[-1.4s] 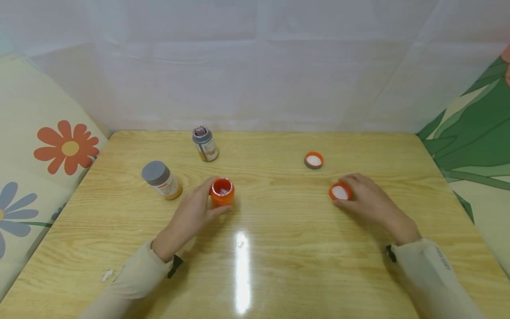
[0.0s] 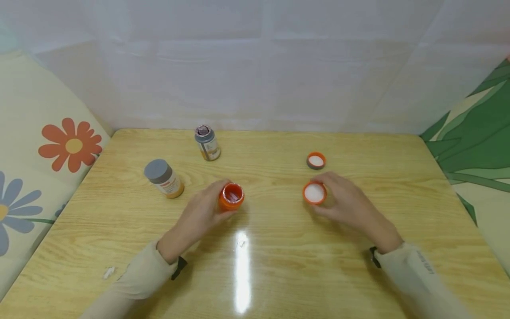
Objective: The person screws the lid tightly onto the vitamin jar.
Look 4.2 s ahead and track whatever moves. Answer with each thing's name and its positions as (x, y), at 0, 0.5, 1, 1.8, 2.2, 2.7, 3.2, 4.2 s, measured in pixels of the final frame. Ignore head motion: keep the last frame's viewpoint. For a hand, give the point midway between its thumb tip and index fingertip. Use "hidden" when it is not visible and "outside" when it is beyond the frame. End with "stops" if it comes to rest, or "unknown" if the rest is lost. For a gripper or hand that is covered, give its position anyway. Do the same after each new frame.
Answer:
orange vitamin jar: (231, 198) (235, 202) (238, 204) (243, 211) (246, 213) (247, 217) (249, 221) (250, 227)
orange lid: (315, 193) (302, 197) (293, 201) (284, 208) (278, 211) (275, 212) (276, 215) (266, 221)
left hand: (234, 199) (237, 203) (240, 207) (246, 214) (248, 216) (251, 221) (254, 226) (259, 229)
right hand: (316, 196) (305, 200) (295, 203) (284, 212) (276, 214) (273, 216) (276, 219) (264, 225)

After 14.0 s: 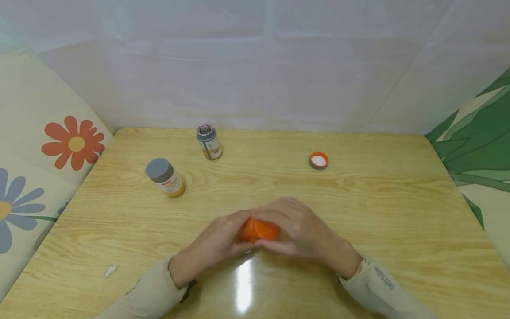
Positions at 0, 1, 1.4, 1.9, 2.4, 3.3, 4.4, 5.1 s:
orange vitamin jar: (249, 231) (248, 231) (248, 231) (247, 231) (247, 231) (249, 229) (223, 197) (205, 179)
orange lid: (267, 228) (265, 228) (265, 228) (264, 228) (265, 227) (264, 225) (219, 187) (199, 169)
left hand: (261, 232) (261, 231) (260, 232) (261, 232) (261, 231) (259, 229) (225, 200) (204, 202)
right hand: (256, 232) (257, 234) (256, 234) (256, 233) (255, 230) (255, 230) (270, 215) (284, 199)

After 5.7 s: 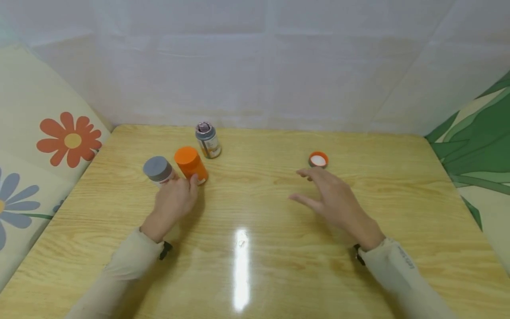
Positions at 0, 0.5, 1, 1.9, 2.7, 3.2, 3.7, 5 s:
orange vitamin jar: (193, 167) (190, 164) (187, 162) (178, 159) stops
orange lid: (186, 156) (186, 155) (182, 153) (172, 148) stops
grey labelled vitamin jar: (208, 141) (208, 141) (208, 141) (207, 139) (213, 143) (224, 152) (235, 169) (251, 195)
grey lid with orange and white inside: (318, 160) (318, 160) (318, 160) (318, 161) (314, 166) (314, 167) (308, 172) (288, 192)
left hand: (191, 189) (218, 175) (214, 157) (205, 139) (213, 140) (226, 149) (239, 166) (254, 198)
right hand: (297, 187) (307, 179) (317, 171) (321, 158) (318, 168) (317, 168) (309, 172) (288, 194)

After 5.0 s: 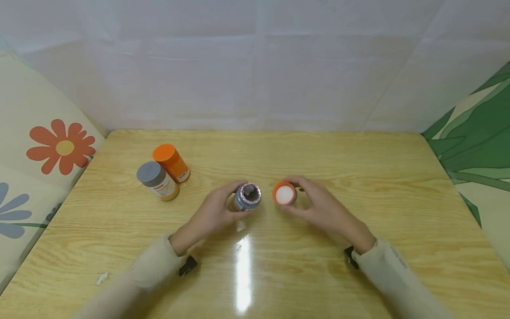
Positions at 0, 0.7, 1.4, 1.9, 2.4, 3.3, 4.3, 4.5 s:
grey labelled vitamin jar: (247, 198) (251, 208) (256, 208) (257, 210) stops
grey lid with orange and white inside: (284, 194) (279, 201) (276, 201) (274, 203) (274, 205) stops
left hand: (251, 201) (259, 212) (264, 214) stops
right hand: (285, 196) (279, 204) (278, 205) (271, 206) (269, 207) (268, 208) stops

